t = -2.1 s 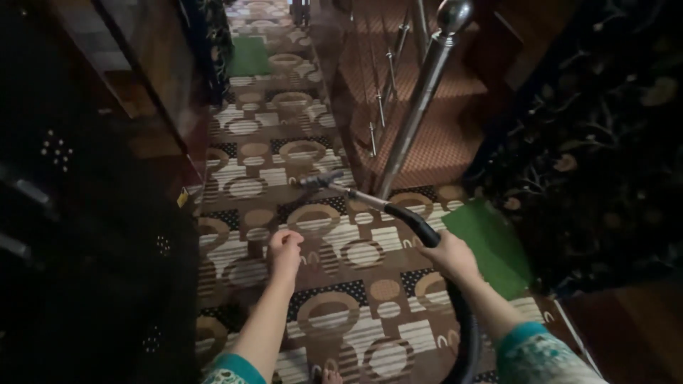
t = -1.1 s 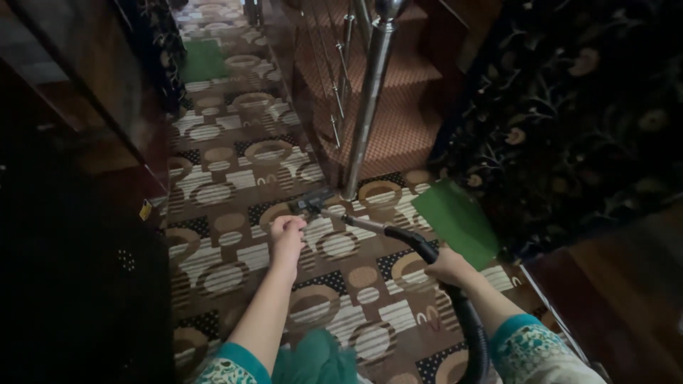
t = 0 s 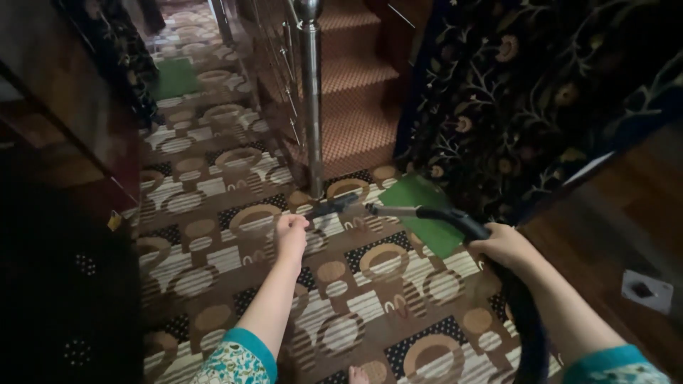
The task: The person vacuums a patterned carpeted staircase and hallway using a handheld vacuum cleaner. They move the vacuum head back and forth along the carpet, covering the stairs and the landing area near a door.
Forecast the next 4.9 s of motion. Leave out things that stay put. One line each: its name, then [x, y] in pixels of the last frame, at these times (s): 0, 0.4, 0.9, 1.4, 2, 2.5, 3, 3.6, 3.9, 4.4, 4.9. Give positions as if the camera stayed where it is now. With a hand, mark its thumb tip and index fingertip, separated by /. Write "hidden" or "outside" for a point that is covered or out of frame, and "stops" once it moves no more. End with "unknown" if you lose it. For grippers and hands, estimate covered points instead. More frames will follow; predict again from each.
vacuum cleaner wand with black hose: [448, 217] [437, 214] [455, 231] [464, 253] [510, 267] [424, 258] [419, 181] [405, 184] [403, 182] [418, 239] [467, 257]
left hand: [303, 224]/[304, 222] [303, 242]/[306, 240] [322, 256]/[326, 254] [342, 273]/[348, 272] [347, 272]/[359, 272] [343, 254]/[355, 255] [368, 236]/[377, 240] [395, 183]/[394, 172] [394, 176]/[400, 167] [444, 245]/[430, 249] [507, 290]/[481, 275]
right hand: [464, 258]/[472, 250] [444, 245]/[449, 239] [465, 268]/[473, 258] [477, 291]/[483, 282] [539, 319]/[537, 306] [427, 297]/[443, 291] [412, 195]/[429, 200] [399, 201]/[414, 197] [394, 196]/[411, 190] [448, 290]/[434, 267] [504, 321]/[492, 312]

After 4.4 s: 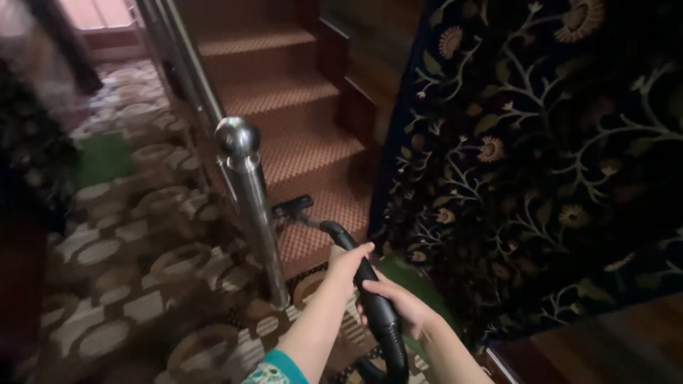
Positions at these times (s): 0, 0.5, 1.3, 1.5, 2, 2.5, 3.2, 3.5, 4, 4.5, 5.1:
vacuum cleaner wand with black hose: [344, 239] [387, 253] [455, 276] [464, 297] [442, 275] [413, 253] [375, 291] [321, 308] [287, 274] [265, 282] [274, 291]
left hand: [371, 245]/[358, 250] [424, 282]/[402, 271] [498, 306]/[465, 285] [512, 348]/[483, 325] [485, 303]/[460, 290] [472, 260]/[437, 253] [421, 281]/[402, 288] [373, 281]/[374, 279] [341, 253]/[326, 256] [289, 288]/[286, 288] [286, 297]/[303, 305]
right hand: [363, 282]/[357, 265] [417, 309]/[410, 303] [490, 337]/[482, 326] [501, 382]/[499, 355] [473, 338]/[469, 321] [449, 295]/[450, 276] [439, 329]/[430, 324] [398, 327]/[401, 341] [335, 335]/[333, 302] [282, 334]/[292, 291] [291, 309]/[286, 318]

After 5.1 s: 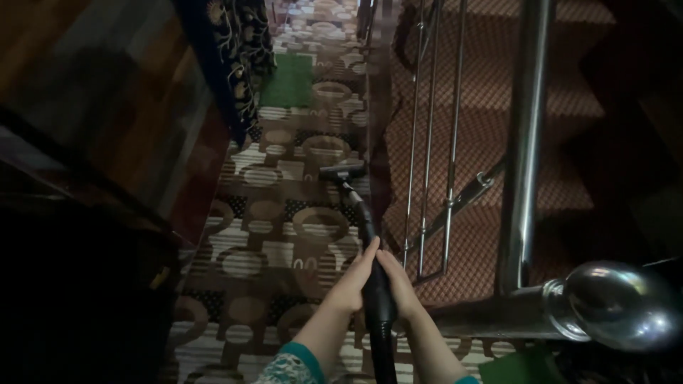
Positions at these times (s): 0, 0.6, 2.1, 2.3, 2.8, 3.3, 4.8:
vacuum cleaner wand with black hose: [367, 229] [375, 233] [379, 272] [371, 255] [335, 194] [332, 210] [334, 283]
left hand: [380, 237]/[384, 252] [382, 244]/[393, 269] [381, 274]/[398, 304] [381, 257]/[393, 279] [344, 209]/[353, 240] [336, 216]/[335, 246] [342, 274]/[369, 296]
right hand: [378, 251]/[370, 257] [377, 262]/[370, 257] [385, 294]/[377, 288] [360, 275]/[371, 267] [327, 220]/[339, 213] [336, 235]/[348, 231] [311, 320]/[331, 303]

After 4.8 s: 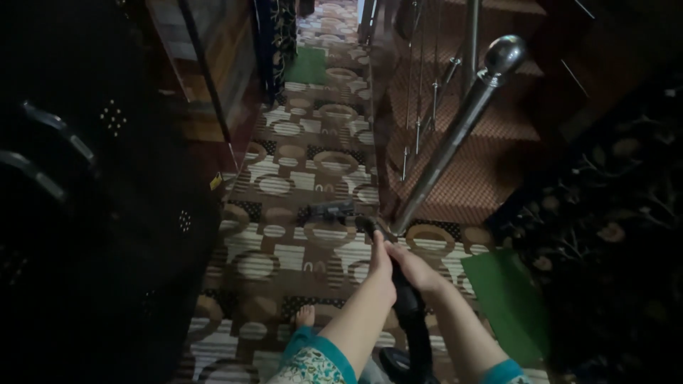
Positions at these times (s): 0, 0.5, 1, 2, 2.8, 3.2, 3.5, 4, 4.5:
vacuum cleaner wand with black hose: [376, 228] [392, 215] [364, 205] [330, 186] [352, 216] [384, 211] [386, 185] [322, 174] [270, 163]
left hand: [380, 224]/[395, 251] [399, 214]/[424, 240] [374, 213]/[388, 244] [331, 192]/[342, 216] [356, 219]/[375, 240] [391, 204]/[420, 234] [401, 175]/[423, 209] [333, 181]/[340, 210] [270, 171]/[280, 201]
right hand: [372, 236]/[376, 238] [397, 219]/[399, 225] [375, 227]/[371, 238] [331, 203]/[330, 207] [357, 217]/[368, 228] [406, 198]/[405, 218] [415, 188]/[409, 210] [335, 194]/[329, 205] [272, 184]/[265, 186]

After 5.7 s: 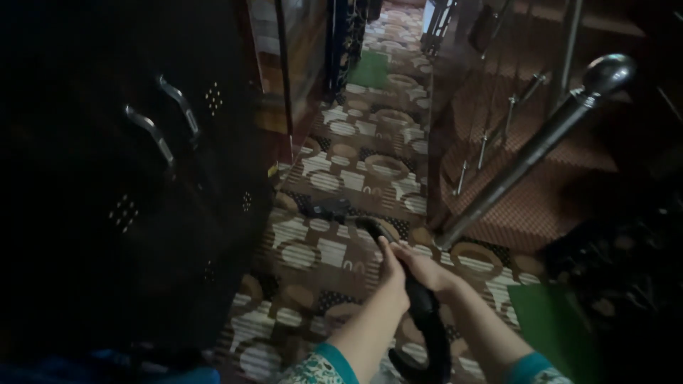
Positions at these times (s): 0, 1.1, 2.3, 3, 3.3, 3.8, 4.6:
vacuum cleaner wand with black hose: [375, 229] [425, 230] [344, 123] [343, 107] [344, 104] [380, 123] [370, 119]
left hand: [384, 231]/[401, 261] [383, 235]/[399, 264] [349, 128]/[351, 146] [345, 111]/[346, 123] [353, 97]/[340, 117] [394, 122]/[387, 144] [333, 115]/[337, 124]
right hand: [387, 245]/[391, 244] [422, 253]/[425, 260] [331, 146]/[337, 142] [338, 120]/[337, 125] [334, 117]/[338, 128] [394, 159]/[390, 144] [355, 133]/[363, 140]

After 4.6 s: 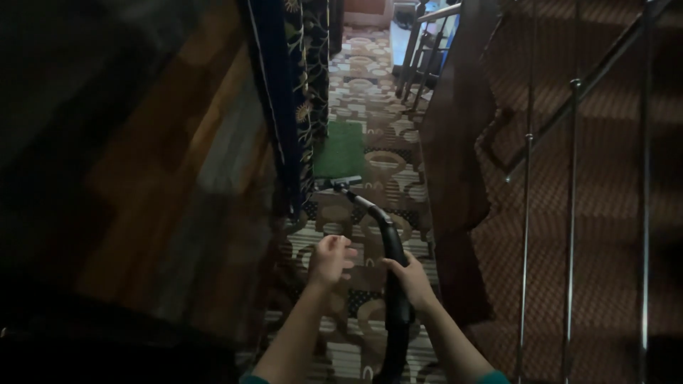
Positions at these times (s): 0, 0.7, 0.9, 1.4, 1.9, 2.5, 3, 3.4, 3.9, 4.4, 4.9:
vacuum cleaner wand with black hose: [391, 235] [417, 242] [444, 250] [484, 298] [484, 247] [464, 228] [472, 247] [491, 281] [476, 276] [463, 294] [477, 304]
left hand: [343, 237]/[349, 243] [345, 232]/[348, 235] [351, 230]/[355, 231] [381, 252]/[383, 255] [373, 231]/[376, 232] [365, 225]/[368, 226] [377, 228]/[381, 229] [371, 246]/[374, 246] [358, 262]/[363, 263] [354, 286]/[357, 283] [502, 314]/[489, 313]
right hand: [375, 261]/[384, 258] [411, 263]/[425, 276] [442, 275]/[455, 290] [486, 331]/[505, 348] [486, 269]/[495, 283] [457, 242]/[476, 247] [464, 260]/[483, 271] [492, 305]/[517, 324] [476, 298]/[492, 318] [459, 316]/[482, 320] [510, 316]/[492, 307]

